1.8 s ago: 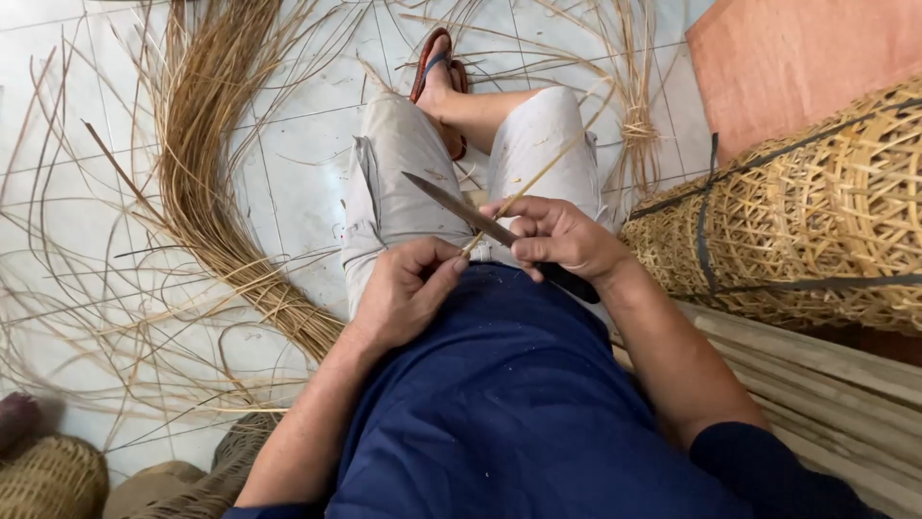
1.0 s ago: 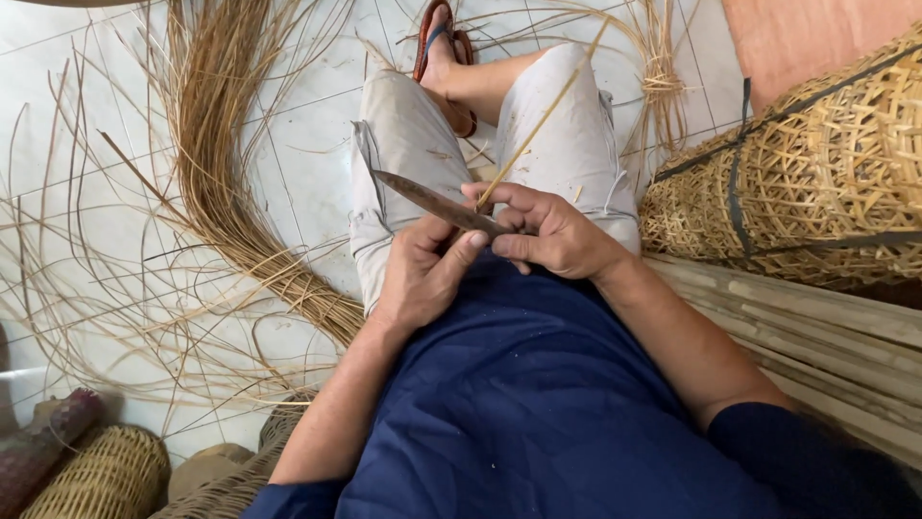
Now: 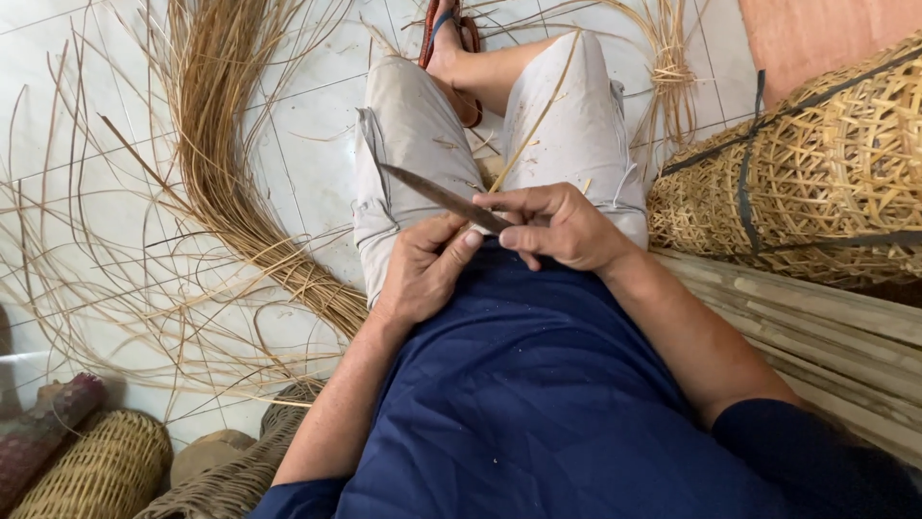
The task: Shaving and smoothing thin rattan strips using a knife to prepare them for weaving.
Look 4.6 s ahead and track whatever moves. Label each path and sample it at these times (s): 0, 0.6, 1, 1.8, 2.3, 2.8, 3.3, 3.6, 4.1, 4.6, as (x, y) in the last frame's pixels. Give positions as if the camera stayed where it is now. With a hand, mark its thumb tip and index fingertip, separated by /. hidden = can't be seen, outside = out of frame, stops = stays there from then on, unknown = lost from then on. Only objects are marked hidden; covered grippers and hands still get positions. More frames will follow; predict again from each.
knife with black handle: (481, 216) (542, 173) (498, 204) (541, 219) (494, 210) (488, 222) (578, 186) (584, 125) (487, 223) (477, 210)
thin rattan strip: (501, 177) (486, 160) (504, 172) (508, 175) (509, 175) (515, 183) (516, 168) (507, 173) (503, 179) (498, 171)
left hand: (478, 229)/(489, 208) (453, 218)/(470, 189) (469, 222)/(483, 218) (461, 225)/(476, 234) (472, 217)/(483, 224) (467, 228)/(472, 252) (467, 225)/(477, 236) (457, 229)/(464, 232) (477, 215)/(477, 251) (487, 214)/(497, 225)
right hand: (500, 240)/(477, 201) (550, 206)/(561, 109) (504, 223)/(481, 177) (536, 195)/(509, 147) (508, 231)/(482, 194) (511, 239)/(474, 197) (554, 175)/(523, 139) (584, 144)/(557, 93) (505, 239)/(472, 193) (499, 230)/(479, 172)

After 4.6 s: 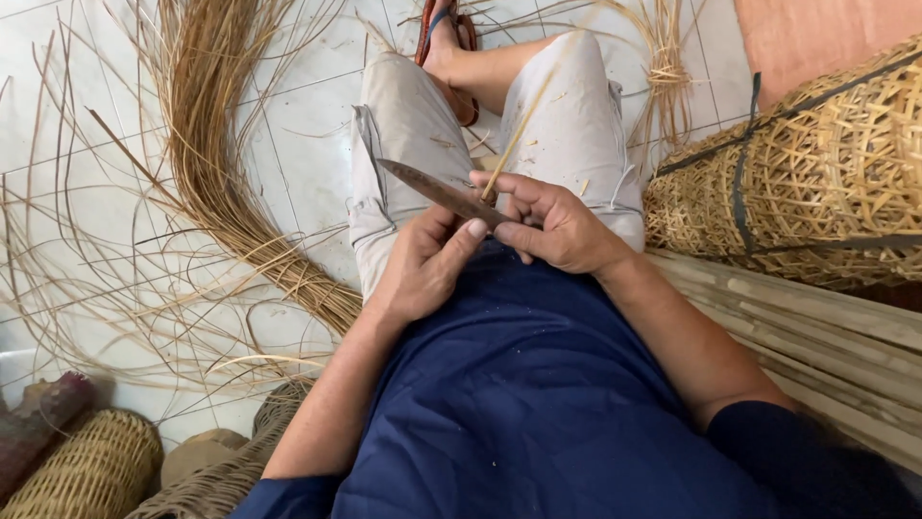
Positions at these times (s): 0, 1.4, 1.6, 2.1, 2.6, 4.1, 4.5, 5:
knife with black handle: (475, 211) (468, 210) (483, 207) (520, 218) (501, 227) (573, 166) (501, 223) (526, 204)
left hand: (486, 216)/(496, 226) (483, 222)/(481, 224) (484, 226)/(481, 210) (466, 214)/(481, 201) (473, 220)/(486, 222) (452, 223)/(465, 227) (467, 223)/(481, 233) (475, 225)/(486, 234)
right hand: (498, 231)/(478, 172) (482, 238)/(473, 195) (501, 239)/(487, 195) (527, 237)/(505, 168) (513, 248)/(480, 196) (563, 164)/(537, 115) (509, 244)/(470, 198) (532, 202)/(498, 161)

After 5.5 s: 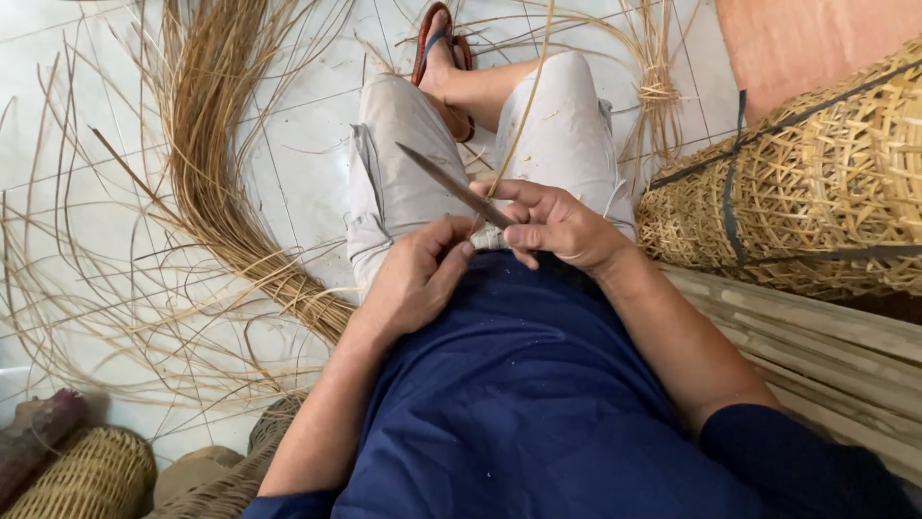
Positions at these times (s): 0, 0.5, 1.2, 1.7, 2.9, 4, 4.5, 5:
knife with black handle: (490, 213) (478, 215) (473, 219) (473, 213) (559, 165) (479, 231) (560, 177) (535, 195)
left hand: (473, 243)/(483, 233) (486, 217)/(487, 227) (481, 217)/(480, 229) (479, 228)/(475, 231) (441, 233)/(446, 233) (478, 216)/(487, 229) (460, 230)/(470, 229) (462, 235)/(468, 233)
right hand: (504, 236)/(477, 185) (497, 244)/(482, 181) (487, 244)/(481, 180) (496, 245)/(479, 201) (556, 170)/(531, 117) (496, 255)/(460, 192) (553, 190)/(524, 128) (538, 209)/(512, 149)

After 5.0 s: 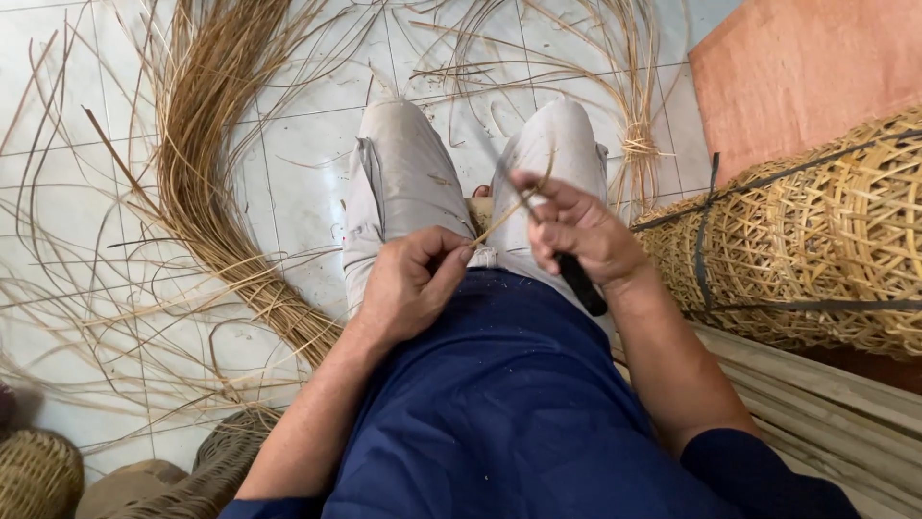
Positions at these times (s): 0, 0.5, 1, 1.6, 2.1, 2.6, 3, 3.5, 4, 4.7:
knife with black handle: (537, 221) (484, 246) (476, 241) (471, 234) (478, 246) (492, 252) (489, 250) (523, 219) (593, 147) (517, 233)
thin rattan strip: (507, 213) (508, 214) (498, 205) (478, 206) (477, 211) (479, 218) (466, 207) (492, 222) (493, 198) (509, 217)
left hand: (466, 251)/(470, 249) (489, 261)/(493, 225) (494, 242)/(496, 244) (479, 245)/(479, 258) (484, 254)/(497, 237) (480, 248)/(487, 261) (474, 240)/(483, 264) (471, 247)/(489, 261) (445, 241)/(454, 259) (470, 249)/(478, 268)
right hand: (538, 234)/(519, 176) (494, 265)/(472, 217) (493, 268)/(481, 202) (484, 263)/(477, 218) (496, 273)/(487, 211) (505, 269)/(478, 232) (504, 270)/(475, 233) (524, 233)/(497, 190) (594, 158)/(572, 102) (535, 252)/(501, 209)

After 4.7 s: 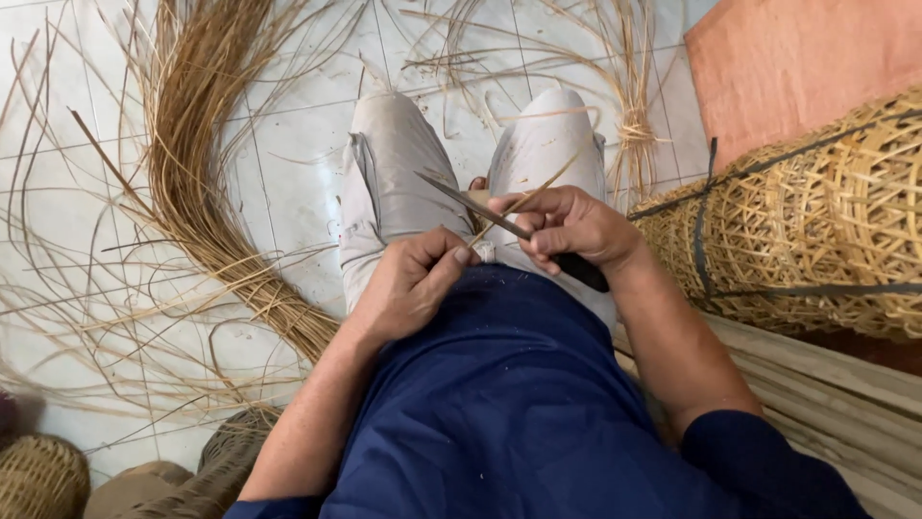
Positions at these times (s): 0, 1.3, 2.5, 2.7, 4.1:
knife with black handle: (513, 229) (488, 240) (468, 231) (464, 229) (589, 211)
thin rattan strip: (504, 213) (493, 202) (488, 192) (490, 181) (469, 163)
left hand: (465, 247)/(474, 265) (458, 241)/(471, 257) (479, 234)/(484, 235) (472, 235)/(480, 236) (431, 208)/(439, 202)
right hand: (531, 247)/(496, 205) (499, 261)/(465, 207) (481, 258)/(483, 199) (476, 255)/(472, 201) (587, 181)/(558, 173)

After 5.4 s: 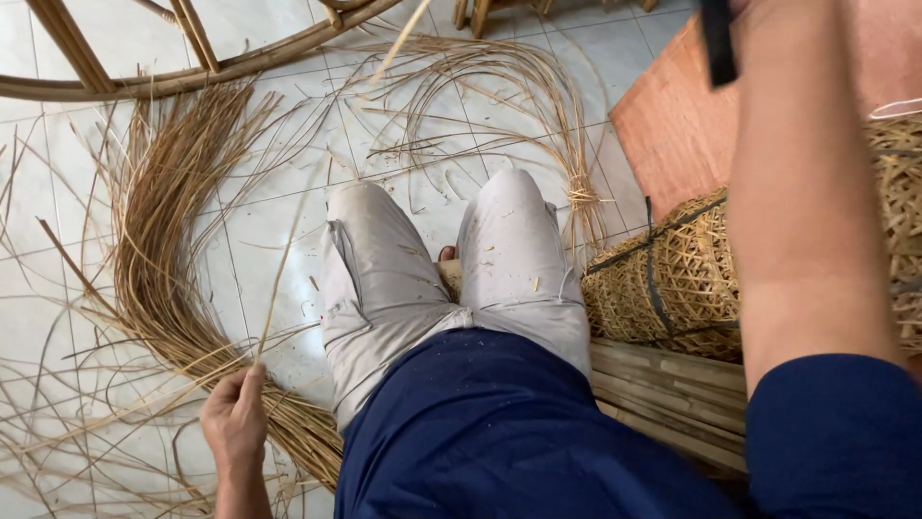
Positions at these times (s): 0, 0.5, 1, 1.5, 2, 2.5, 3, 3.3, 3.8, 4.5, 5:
knife with black handle: hidden (468, 294) (474, 297) (537, 220) (511, 271) (512, 281) (505, 289) (520, 282) (470, 311) (468, 313) (457, 310)
thin rattan strip: (292, 238) (437, 245) (474, 259) (453, 263) (461, 260) (473, 266) (490, 270) (484, 268) (478, 267) (473, 279) (464, 267)
left hand: (259, 365)/(266, 370) (412, 277)/(423, 269) (426, 301)/(435, 313) (414, 314)/(423, 324) (426, 308)/(433, 318) (434, 313)/(444, 317) (446, 321)/(454, 328) (441, 316)/(450, 322) (438, 313)/(448, 321) (452, 319)/(455, 313) (465, 308)/(463, 319)

